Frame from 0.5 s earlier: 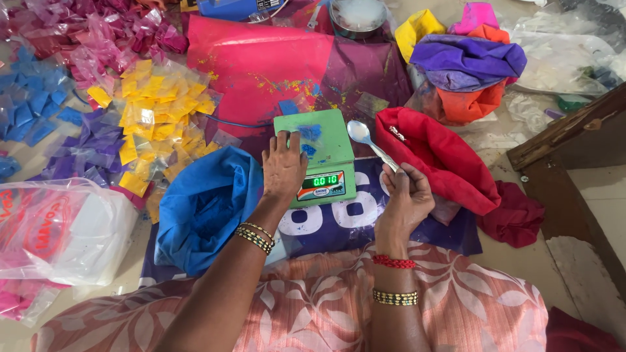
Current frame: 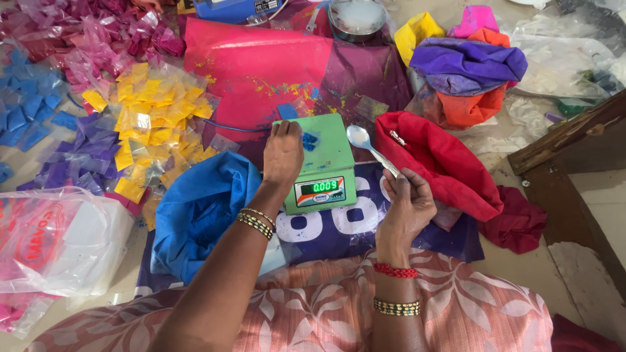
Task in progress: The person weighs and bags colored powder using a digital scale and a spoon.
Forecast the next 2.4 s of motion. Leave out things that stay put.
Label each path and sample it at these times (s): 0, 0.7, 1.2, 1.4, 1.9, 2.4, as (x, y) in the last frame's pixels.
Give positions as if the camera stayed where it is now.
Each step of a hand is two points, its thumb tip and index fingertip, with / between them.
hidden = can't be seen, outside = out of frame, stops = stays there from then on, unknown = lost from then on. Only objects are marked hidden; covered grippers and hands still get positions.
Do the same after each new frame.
metal spoon: (374, 152) (372, 152) (366, 162) (361, 168) (354, 200) (346, 208)
left hand: (298, 136)/(297, 132) (297, 129)/(295, 124) (278, 239)/(276, 232) (291, 260)/(290, 247) (277, 240)/(277, 237) (276, 238)/(280, 233)
right hand: (402, 176)/(401, 172) (400, 174)/(401, 170) (396, 180)/(396, 176) (393, 184)/(392, 180) (388, 195)/(386, 194) (376, 200)/(372, 198)

